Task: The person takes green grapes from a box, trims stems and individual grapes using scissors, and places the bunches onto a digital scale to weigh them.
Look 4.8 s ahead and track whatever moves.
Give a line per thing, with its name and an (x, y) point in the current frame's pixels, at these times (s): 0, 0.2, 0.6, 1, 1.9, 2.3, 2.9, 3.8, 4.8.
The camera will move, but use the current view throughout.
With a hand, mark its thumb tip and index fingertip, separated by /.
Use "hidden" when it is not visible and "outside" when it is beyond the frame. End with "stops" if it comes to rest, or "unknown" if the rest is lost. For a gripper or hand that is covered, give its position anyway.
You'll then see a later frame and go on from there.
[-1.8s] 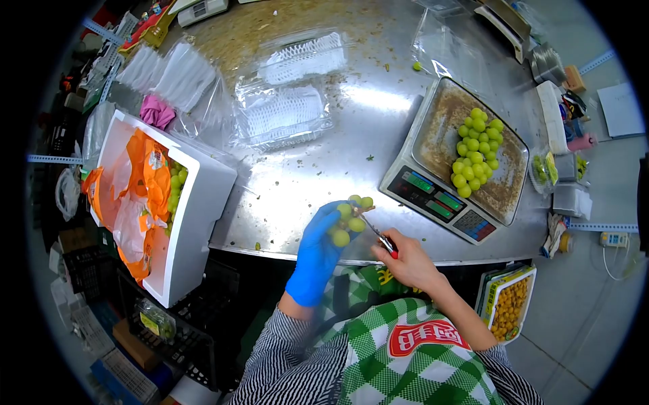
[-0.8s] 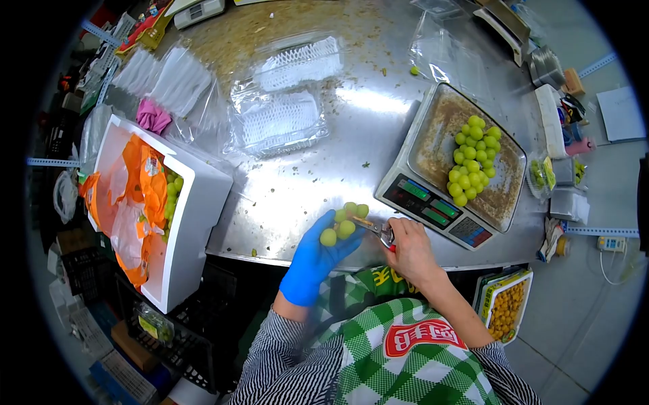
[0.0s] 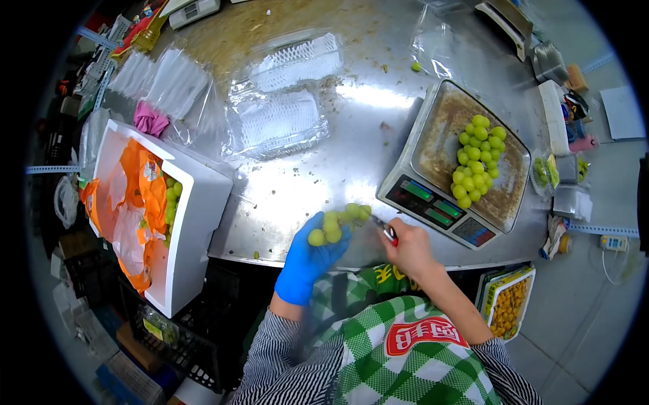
red-handled scissors: (386, 230) (385, 225) (373, 237) (374, 242) (436, 270) (490, 265) (519, 205) (524, 181) (524, 189)
small green grape cluster: (327, 231) (306, 215) (275, 196) (282, 197) stops
large green grape bunch: (478, 159) (478, 159) (478, 159) (478, 159) (478, 159) (478, 159) (481, 151) (468, 146) (487, 146)
left hand: (314, 215)/(334, 215) (293, 205)/(313, 204) (254, 190)/(279, 189) (252, 191)/(275, 196) (306, 208)/(314, 202) (450, 202)/(436, 175) (494, 191)/(464, 149) (475, 170)/(459, 145) (498, 179)/(475, 142)
right hand: (382, 237)/(390, 233) (379, 232)/(390, 231) (371, 247)/(381, 240) (373, 253)/(381, 245) (425, 275)/(436, 260) (481, 270)/(488, 256) (521, 215)/(519, 213) (515, 189)/(512, 178) (523, 198)/(519, 188)

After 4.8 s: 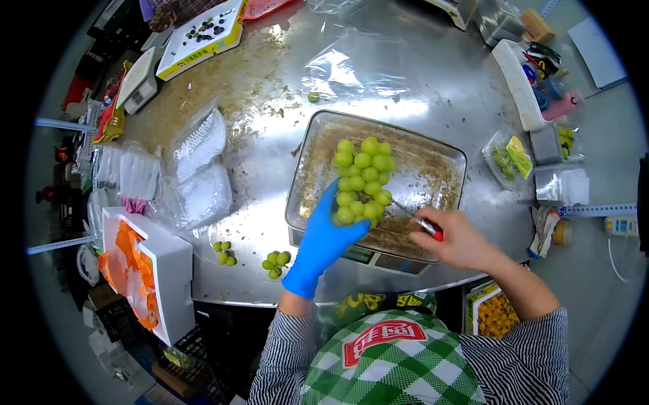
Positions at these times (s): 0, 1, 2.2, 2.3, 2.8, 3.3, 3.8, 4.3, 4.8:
red-handled scissors: (422, 222) (407, 184) (430, 229) (428, 230) (416, 223) (411, 233) (408, 230) (409, 211) (409, 210)
large green grape bunch: (363, 179) (361, 175) (370, 183) (372, 184) (375, 185) (379, 187) (376, 185) (368, 176) (383, 179)
left hand: (367, 223)/(344, 181) (366, 216)/(342, 177) (370, 230)/(344, 185) (371, 230)/(344, 184) (374, 235)/(345, 181) (375, 237)/(347, 183) (373, 236)/(342, 182) (370, 224)/(339, 176) (383, 231)/(354, 176)
right hand: (415, 236)/(417, 220) (382, 199)/(394, 175) (420, 241)/(431, 239) (419, 241)/(433, 239) (411, 236)/(432, 235) (401, 242)/(425, 260) (395, 237)/(421, 246) (400, 227)/(433, 241) (415, 228)/(430, 247)

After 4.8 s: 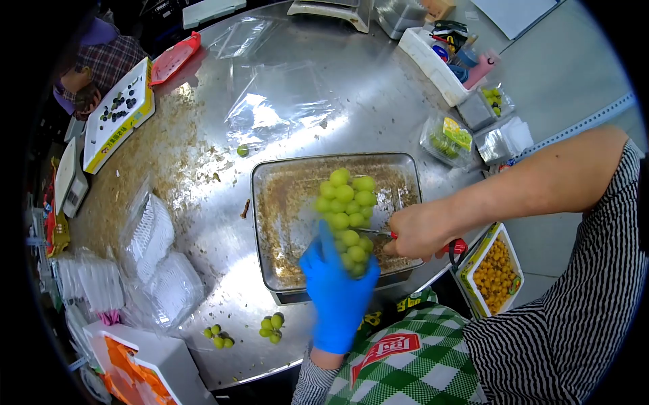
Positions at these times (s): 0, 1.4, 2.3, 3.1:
red-handled scissors: (386, 234) (392, 236) (403, 253) (404, 328)
half bunch of green grapes: hidden hidden (338, 291) (366, 370)
left hand: (367, 261)/(321, 223) (372, 262)/(324, 229) (355, 303)/(295, 260) (345, 391)/(348, 324)
right hand: (400, 248)/(418, 258) (389, 251)/(413, 243) (415, 266)/(404, 245) (422, 314)/(413, 308)

